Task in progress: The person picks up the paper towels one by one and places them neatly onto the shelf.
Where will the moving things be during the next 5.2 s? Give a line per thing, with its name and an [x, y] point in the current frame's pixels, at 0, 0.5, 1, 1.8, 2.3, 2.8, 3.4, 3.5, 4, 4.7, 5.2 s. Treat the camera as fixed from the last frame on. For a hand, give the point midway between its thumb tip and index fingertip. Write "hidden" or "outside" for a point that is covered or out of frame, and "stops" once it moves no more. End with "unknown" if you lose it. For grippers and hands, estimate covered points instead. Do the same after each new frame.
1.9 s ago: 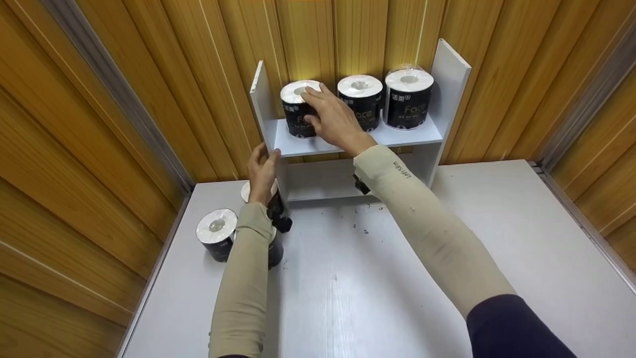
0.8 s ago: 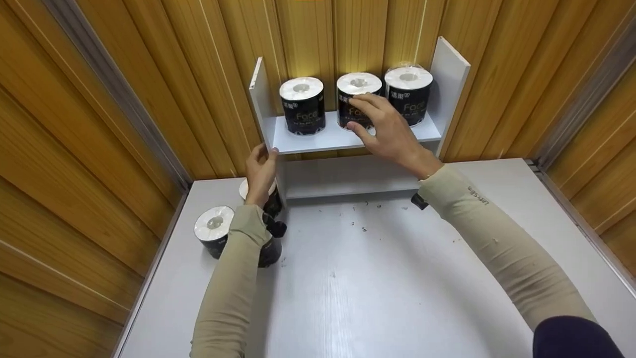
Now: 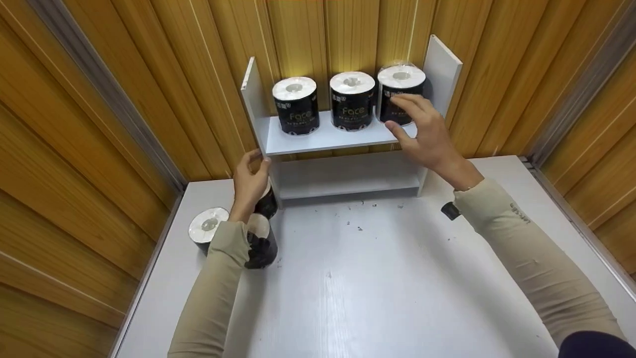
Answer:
left hand: [270, 157] [270, 169] [269, 182] [265, 206] [265, 223] [263, 236] [261, 242] [260, 242] [260, 245] [266, 243] [267, 242]
right hand: [394, 113] [425, 113] [432, 114] [445, 116] [447, 114] [441, 118] [436, 125] [435, 125] [434, 129] stops

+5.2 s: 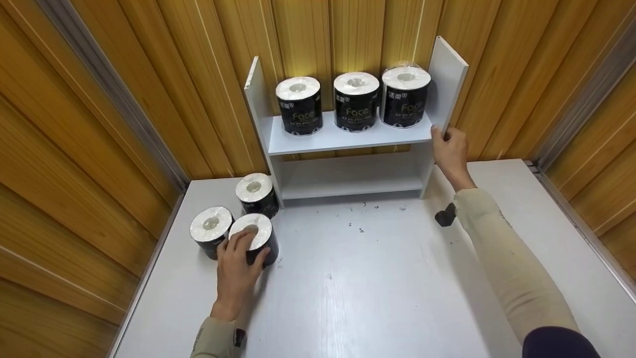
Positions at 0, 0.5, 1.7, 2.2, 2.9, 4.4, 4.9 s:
black-wrapped paper roll: [254, 240] [254, 241] [260, 239] [268, 237] [273, 232] [289, 219] [291, 213]
left hand: [268, 243] [268, 244] [274, 243] [281, 241] [286, 236] [301, 222] [305, 216]

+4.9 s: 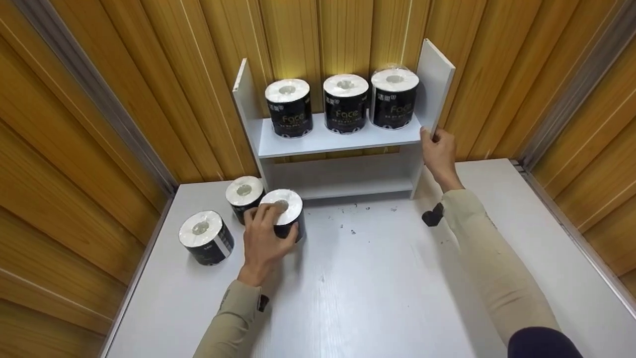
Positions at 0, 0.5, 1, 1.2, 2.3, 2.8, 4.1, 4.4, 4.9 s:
black-wrapped paper roll: [282, 216] [284, 208] [288, 201] [289, 200] [290, 190] [292, 185] stops
left hand: [296, 219] [298, 211] [302, 203] [302, 201] [303, 190] [306, 184] [305, 182] [304, 183] [305, 194]

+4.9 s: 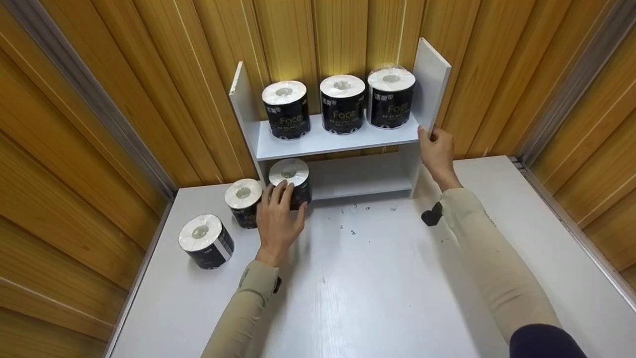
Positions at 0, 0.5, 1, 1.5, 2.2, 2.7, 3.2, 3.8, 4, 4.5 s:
left hand: [304, 196] [305, 200] [305, 197] [305, 192] [306, 185] [304, 186] [299, 190] [289, 196] [285, 199] [277, 204]

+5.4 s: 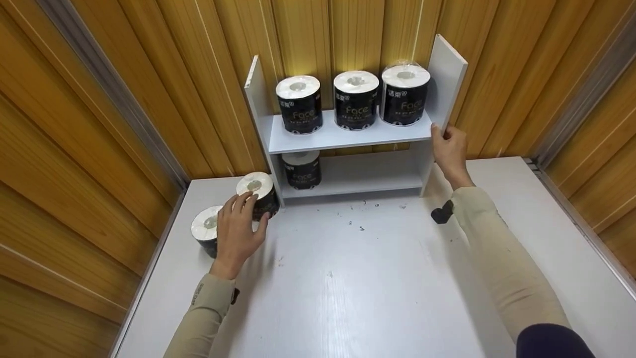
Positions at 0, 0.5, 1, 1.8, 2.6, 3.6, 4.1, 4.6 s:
black-wrapped paper roll: [210, 232] [210, 232] [210, 232] [210, 232] [219, 231] [220, 235] [222, 232] [231, 231]
left hand: [267, 207] [255, 213] [240, 221] [225, 231] [222, 236] [226, 238] [228, 234] [238, 233]

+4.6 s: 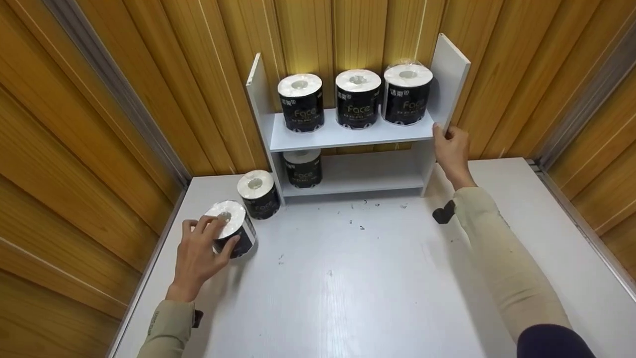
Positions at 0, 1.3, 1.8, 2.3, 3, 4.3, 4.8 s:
black-wrapped paper roll: [231, 229] [261, 220] [277, 215] [282, 213] [290, 209] [303, 203] [308, 200]
left hand: [238, 230] [270, 224] [287, 219] [293, 217] [300, 213] [314, 208] [320, 206]

